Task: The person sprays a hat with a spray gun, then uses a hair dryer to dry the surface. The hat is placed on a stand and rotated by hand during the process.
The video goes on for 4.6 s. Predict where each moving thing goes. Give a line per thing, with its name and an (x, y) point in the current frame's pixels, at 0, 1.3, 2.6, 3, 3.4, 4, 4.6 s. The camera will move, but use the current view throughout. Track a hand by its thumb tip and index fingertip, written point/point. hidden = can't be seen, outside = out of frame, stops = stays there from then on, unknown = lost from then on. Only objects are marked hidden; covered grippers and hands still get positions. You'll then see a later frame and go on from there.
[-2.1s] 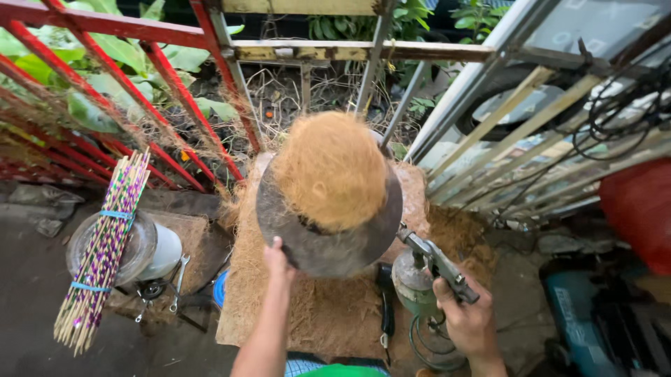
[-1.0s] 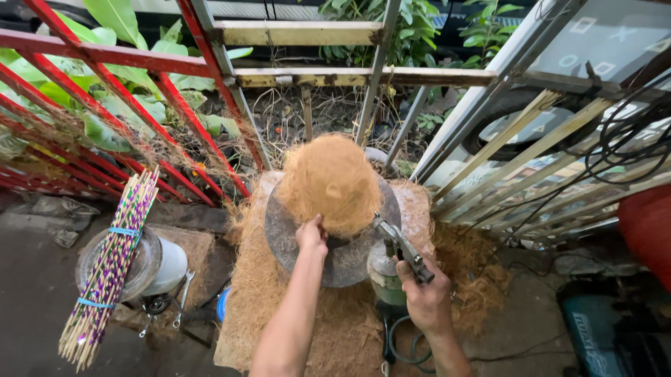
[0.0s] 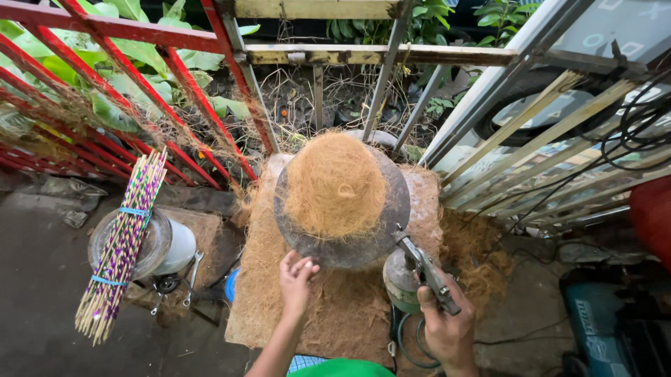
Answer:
brown coconut fiber hat: (335, 186) (336, 185) (335, 187) (337, 189) (336, 189) (330, 192) (346, 199)
metal spray gun with green canister: (413, 271) (383, 279) (392, 272) (385, 260) (367, 286) (378, 288) (381, 272)
left hand: (310, 265)/(296, 251) (312, 250)/(299, 239) (309, 254)/(296, 243) (320, 257)/(302, 250) (330, 262)/(313, 262) (295, 244)/(286, 243) (324, 263)/(315, 255)
right hand: (423, 287)/(422, 270) (380, 285)/(392, 269) (391, 274)/(396, 271) (383, 261)/(394, 254) (363, 289)/(373, 277) (375, 293)/(390, 280) (380, 278)/(387, 277)

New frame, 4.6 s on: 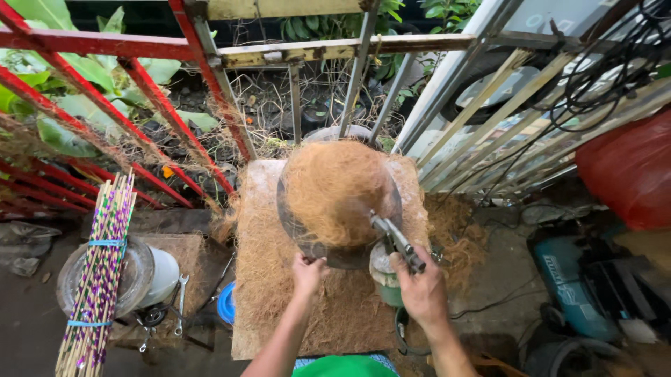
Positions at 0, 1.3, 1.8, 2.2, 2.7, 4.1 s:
brown coconut fiber hat: (337, 192) (340, 178) (335, 193) (325, 194) (345, 220) (332, 197)
dark round hat stand: (339, 252) (339, 240) (339, 256) (337, 257) (330, 165) (295, 238)
metal spray gun with green canister: (392, 252) (396, 270) (406, 267) (394, 278) (393, 280) (396, 266)
left hand: (325, 258)/(315, 252) (332, 247)/(322, 242) (344, 273)/(339, 257) (283, 245)/(277, 243) (290, 256)/(286, 244) (318, 254)/(306, 244)
right hand: (394, 258)/(397, 257) (399, 276)/(403, 268) (409, 272)/(419, 257) (395, 281)/(402, 267) (398, 283)/(401, 270) (397, 271)/(399, 263)

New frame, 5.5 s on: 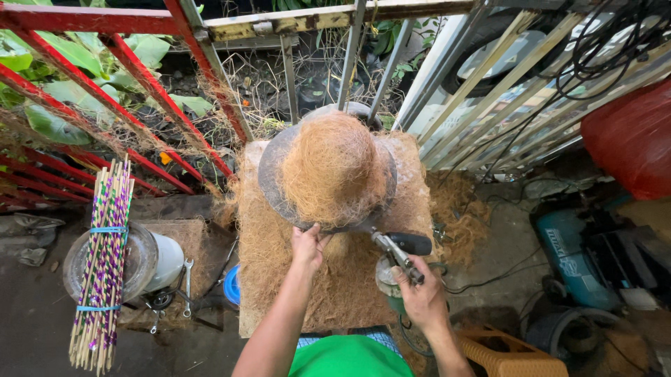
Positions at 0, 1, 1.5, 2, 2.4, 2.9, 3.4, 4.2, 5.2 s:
brown coconut fiber hat: (334, 169) (348, 182) (345, 174) (336, 168) (336, 169) (351, 168) (353, 170) (336, 164) (337, 169)
dark round hat stand: (294, 212) (297, 218) (299, 213) (294, 212) (295, 215) (302, 208) (299, 209) (306, 215) (322, 232)
metal spray gun with green canister: (394, 266) (397, 259) (399, 255) (385, 240) (380, 239) (392, 224) (407, 198) (394, 242) (396, 252)
left hand: (318, 226)/(307, 224) (306, 240)/(309, 235) (305, 225)/(300, 220) (308, 225)/(299, 222) (310, 227)/(303, 224) (321, 224)/(313, 217) (319, 226)/(312, 224) (311, 219)/(303, 216) (292, 227)/(292, 227)
right hand: (396, 270)/(401, 261) (400, 262)/(402, 252) (403, 257)/(402, 249) (385, 244)/(390, 229) (378, 243)/(386, 229) (390, 228)/(398, 223) (404, 198)/(414, 199) (392, 242)/(400, 243) (398, 250)/(402, 245)

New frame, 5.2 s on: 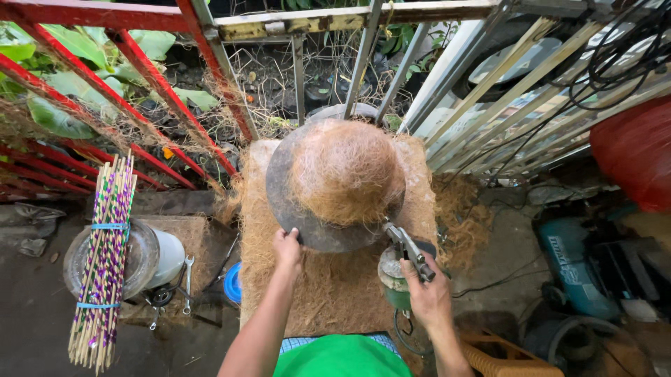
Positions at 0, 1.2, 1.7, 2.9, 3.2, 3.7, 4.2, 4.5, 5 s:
dark round hat stand: (325, 235) (326, 235) (330, 234) (336, 239) (340, 239) (345, 235) (347, 236) (350, 236) (352, 232)
metal spray gun with green canister: (403, 263) (401, 240) (398, 263) (392, 265) (401, 261) (400, 259) (390, 262) (398, 246) (394, 262)
left hand: (295, 229)/(295, 229) (312, 240)/(301, 237) (311, 240)/(300, 237) (325, 245)/(324, 248) (286, 223)/(278, 217) (349, 250)/(351, 252) (325, 240)/(322, 235) (350, 245)/(339, 244) (352, 241)/(344, 241)
right hand: (405, 261)/(408, 254) (403, 238)/(405, 236) (391, 261)/(399, 257) (392, 267)/(398, 264) (405, 262)/(407, 252) (405, 260)/(406, 248) (392, 266)/(397, 251) (399, 251)/(404, 245) (394, 266)/(398, 254)

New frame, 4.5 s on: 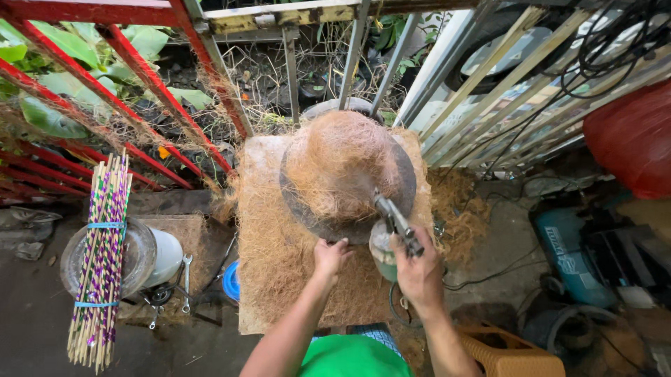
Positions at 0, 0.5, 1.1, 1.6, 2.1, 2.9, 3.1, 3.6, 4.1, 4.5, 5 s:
brown coconut fiber hat: (342, 164) (341, 160) (341, 161) (337, 175) (348, 176) (354, 162) (354, 163) (356, 163) (357, 163) (362, 167) (369, 185)
dark round hat stand: (346, 229) (347, 225) (348, 226) (348, 239) (354, 236) (359, 220) (359, 222) (358, 223) (361, 222) (361, 227) (320, 160)
metal spray gun with green canister: (392, 235) (388, 251) (403, 257) (397, 262) (398, 263) (407, 258) (411, 248) (406, 253) (426, 254) (402, 259) (406, 264)
left hand: (346, 238)/(336, 238) (348, 235)/(340, 235) (346, 237)/(337, 237) (288, 222)/(288, 222) (339, 248)/(332, 243) (330, 216)/(321, 206) (330, 218)/(316, 208) (332, 218)/(326, 210) (334, 220)/(316, 212) (345, 229)/(342, 220) (317, 216)/(319, 211)
right hand: (393, 240)/(398, 234) (389, 255)/(393, 244) (406, 259)/(413, 251) (401, 263)/(405, 249) (405, 264)/(402, 257) (411, 261)/(420, 249) (415, 248)/(412, 240) (410, 254)/(412, 251) (427, 253)/(433, 251) (409, 259)/(409, 251) (410, 268)/(412, 256)

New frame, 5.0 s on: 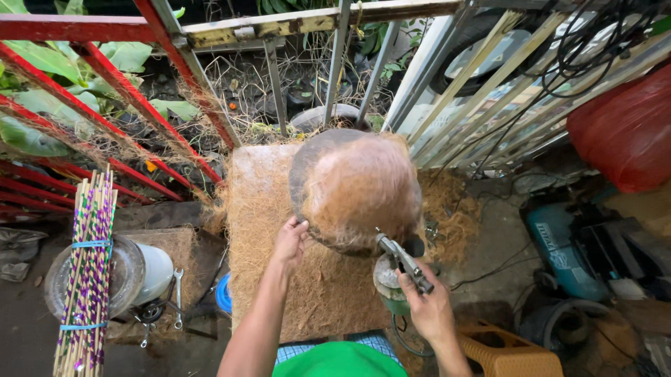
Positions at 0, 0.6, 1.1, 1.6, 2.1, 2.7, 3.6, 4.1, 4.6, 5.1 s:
brown coconut fiber hat: (360, 191) (321, 162) (325, 164) (323, 162) (325, 161) (322, 186) (335, 178) (345, 176) stops
dark round hat stand: (309, 168) (276, 203) (275, 206) (275, 206) (280, 207) (272, 223) (286, 220) (295, 219) stops
metal spray gun with green canister: (397, 271) (377, 257) (387, 225) (373, 258) (367, 262) (374, 258) (378, 260) (392, 258) (402, 255) (398, 270)
left hand: (309, 224)/(310, 219) (326, 223)/(317, 221) (329, 226)/(318, 228) (327, 224)/(312, 230) (338, 223)/(332, 226) (327, 249)/(322, 249) (302, 245)/(297, 234) (338, 249)/(336, 251) (333, 251)/(333, 249) (341, 248)/(343, 248)
right hand: (402, 275)/(403, 262) (377, 259)/(384, 246) (387, 229)/(395, 220) (373, 261)/(380, 255) (365, 268)/(374, 253) (376, 261)/(382, 246) (381, 262)/(382, 249) (395, 262)/(397, 258) (405, 258)/(409, 257) (402, 269)/(402, 267)

